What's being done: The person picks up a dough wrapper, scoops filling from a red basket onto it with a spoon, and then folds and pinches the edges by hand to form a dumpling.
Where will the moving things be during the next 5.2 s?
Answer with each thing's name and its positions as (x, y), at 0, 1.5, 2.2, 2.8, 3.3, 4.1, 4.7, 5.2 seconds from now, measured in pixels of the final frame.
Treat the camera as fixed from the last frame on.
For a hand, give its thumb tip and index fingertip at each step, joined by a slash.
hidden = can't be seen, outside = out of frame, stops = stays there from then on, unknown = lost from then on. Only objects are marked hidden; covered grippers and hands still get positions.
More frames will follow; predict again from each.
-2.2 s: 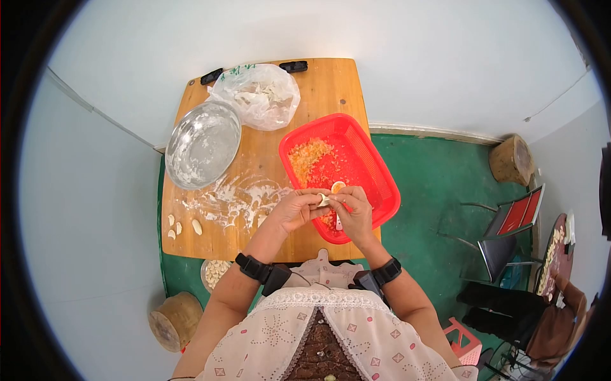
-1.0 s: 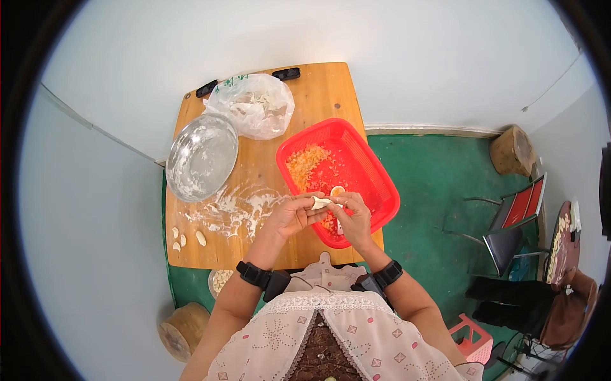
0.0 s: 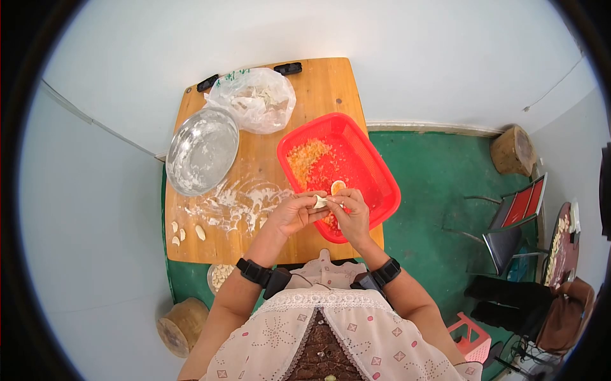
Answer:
white dough dumpling: (320, 202) (322, 202) (323, 206) (324, 206) (324, 199) (335, 198) stops
left hand: (314, 197)/(324, 194) (321, 200)/(328, 195) (322, 205)/(329, 200) (321, 207)/(326, 197) (319, 201)/(324, 190) (333, 207)/(334, 198) stops

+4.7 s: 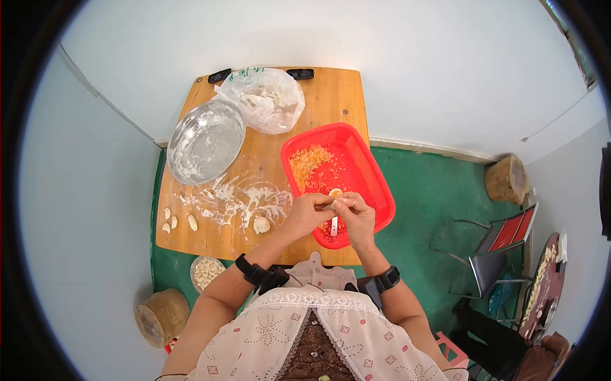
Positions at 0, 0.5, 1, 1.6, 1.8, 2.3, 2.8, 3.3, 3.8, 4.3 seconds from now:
left hand: (336, 210)/(338, 202) (335, 209)/(335, 202) (333, 206)/(337, 201) (330, 206)/(334, 206) (330, 204)/(334, 201) (330, 211)/(333, 209) (328, 212)/(329, 215) (329, 207)/(331, 206) (327, 203)/(330, 202) (326, 199)/(329, 198)
right hand: (336, 206)/(337, 199) (334, 205)/(334, 198) (347, 194)/(337, 193) (344, 191)/(336, 193) (344, 194)/(338, 202) (334, 198)/(338, 208) (332, 199)/(336, 207) (334, 199)/(338, 209) (342, 192)/(337, 207) (339, 197)/(336, 207)

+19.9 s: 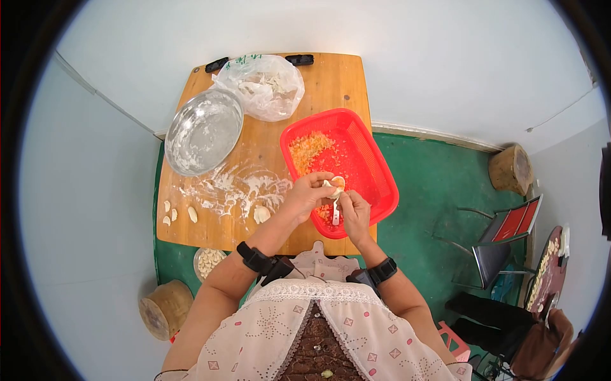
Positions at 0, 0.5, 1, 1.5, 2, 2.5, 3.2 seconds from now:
right hand: (343, 194)/(340, 205) (341, 192)/(340, 202) (343, 192)/(341, 202) (342, 195)/(340, 203) (341, 195)/(340, 205) (348, 192)/(341, 203) (333, 192)/(336, 190)

